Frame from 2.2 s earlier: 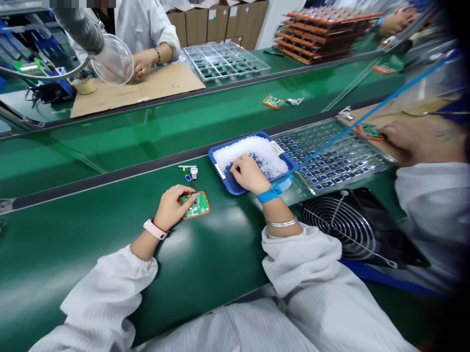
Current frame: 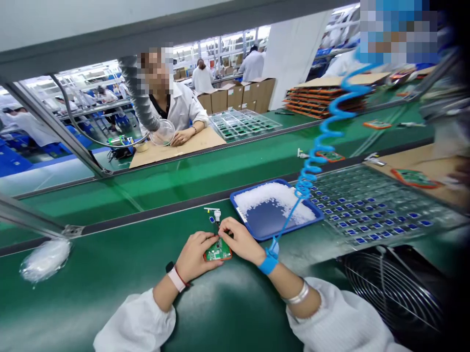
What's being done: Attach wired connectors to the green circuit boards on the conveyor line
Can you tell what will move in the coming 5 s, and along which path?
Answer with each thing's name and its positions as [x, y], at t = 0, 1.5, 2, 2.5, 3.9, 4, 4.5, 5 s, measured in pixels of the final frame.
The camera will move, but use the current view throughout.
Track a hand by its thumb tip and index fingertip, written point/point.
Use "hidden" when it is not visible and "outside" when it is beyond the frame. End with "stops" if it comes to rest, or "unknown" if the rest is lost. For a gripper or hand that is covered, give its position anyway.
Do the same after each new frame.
green circuit board with orange rim and wires: [218, 251] hidden [183, 189] [135, 202] stops
right hand: [220, 231]/[221, 237] [252, 207]/[252, 206] [255, 207]/[254, 208] [267, 208]/[259, 202] [267, 214]/[255, 210] [268, 214]/[255, 211] [267, 212]/[257, 211] [262, 211]/[256, 208]

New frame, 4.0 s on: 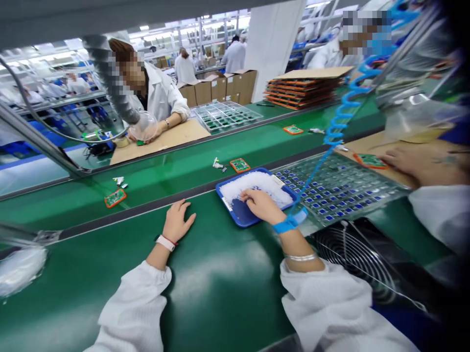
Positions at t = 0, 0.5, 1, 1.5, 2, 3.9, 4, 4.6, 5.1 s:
green circuit board with orange rim and wires: [239, 165] [239, 165] [239, 165] [239, 165] [191, 176] [210, 244] [206, 243] [199, 239] [199, 238]
left hand: [194, 214]/[191, 203] [194, 214]/[190, 204] [193, 197]/[192, 194] [202, 179]/[200, 176] [178, 176]/[174, 175] unknown
right hand: [251, 201]/[239, 199] [250, 199]/[241, 199] [246, 198]/[240, 197] [246, 199]/[244, 202] [247, 199]/[245, 204] [204, 220]/[205, 224] [198, 226]/[199, 230] [203, 227]/[203, 231] [204, 227]/[205, 232]

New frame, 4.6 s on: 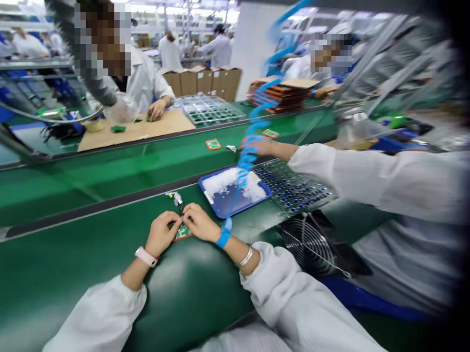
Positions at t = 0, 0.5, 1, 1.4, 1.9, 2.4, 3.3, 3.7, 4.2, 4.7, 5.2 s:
green circuit board with orange rim and wires: [182, 231] [177, 230] [180, 224] [175, 225] [170, 228] [171, 229] [149, 154] [145, 171] [133, 168] stops
green circuit board with orange rim and wires: [271, 134] [271, 134] [271, 134] [271, 134] [271, 134] [271, 134] [271, 134] [271, 134] [271, 134] [271, 134] [204, 131]
left hand: [181, 220]/[183, 223] [181, 220]/[182, 223] [183, 221]/[184, 218] [183, 220]/[184, 218] [184, 220]/[186, 222] [182, 219]/[184, 222] [159, 167]/[148, 154] [148, 179]/[139, 165] [166, 173]/[161, 165] [209, 157]/[204, 153] [194, 158]/[195, 153]
right hand: [185, 218]/[186, 223] [186, 218]/[187, 223] [228, 194]/[228, 197] [226, 195]/[225, 200] [187, 218]/[188, 222] [188, 218]/[189, 222] [232, 187]/[230, 188] [232, 189]/[230, 192] stops

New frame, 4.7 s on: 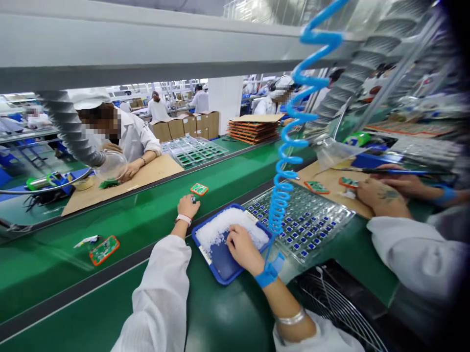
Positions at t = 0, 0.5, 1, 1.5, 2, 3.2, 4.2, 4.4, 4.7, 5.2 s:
green circuit board with orange rim and wires: [199, 189] [184, 192] [151, 209] [146, 229] outside outside outside outside outside outside
left hand: [199, 201]/[194, 197] [184, 203]/[185, 197] [167, 208]/[156, 207] [167, 224]/[155, 215] [178, 314]/[176, 283] [175, 292]/[176, 281] [176, 289]/[179, 282] [178, 291]/[182, 288] [177, 290]/[180, 292] [176, 285]/[178, 288]
right hand: [231, 238]/[229, 242] [232, 239]/[230, 244] [230, 238]/[229, 244] [229, 239]/[229, 244] [185, 279]/[186, 284] [199, 261]/[198, 266] [201, 261]/[202, 266] [179, 288]/[180, 294] [181, 288]/[182, 293] [183, 285]/[184, 292]

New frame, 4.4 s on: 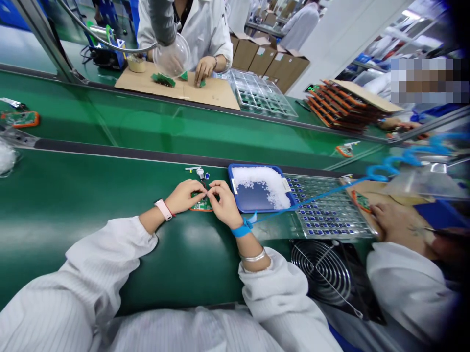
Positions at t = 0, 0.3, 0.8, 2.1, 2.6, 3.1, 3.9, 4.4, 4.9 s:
green circuit board with orange rim and wires: [202, 203] [199, 203] [203, 203] [181, 134] [176, 124] stops
left hand: [206, 195]/[208, 196] [205, 194]/[206, 197] [204, 192]/[203, 195] [184, 147]/[180, 133] [194, 191]/[195, 179] [198, 193]/[194, 176] [198, 193]/[195, 177] stops
right hand: [210, 194]/[208, 198] [209, 195]/[209, 198] [208, 195]/[208, 199] [257, 190]/[249, 187] [254, 190]/[246, 186] [251, 185]/[247, 188] stops

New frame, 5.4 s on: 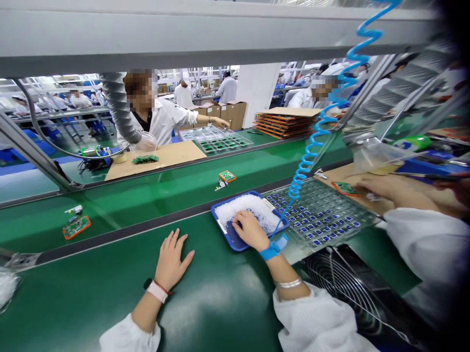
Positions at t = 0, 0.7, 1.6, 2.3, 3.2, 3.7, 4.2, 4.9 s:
green circuit board with orange rim and wires: [227, 177] [227, 177] [205, 180] [179, 186] [184, 230] [176, 273] [185, 275] [185, 261]
left hand: [192, 252]/[187, 236] [192, 252]/[187, 237] [204, 192]/[199, 188] [185, 191]/[173, 188] [199, 235]/[192, 217] [196, 272]/[194, 247] [200, 247]/[200, 246] [196, 250]/[198, 253]
right hand: [235, 223]/[235, 225] [235, 223]/[235, 226] [236, 223]/[235, 225] [246, 214]/[244, 217] unknown

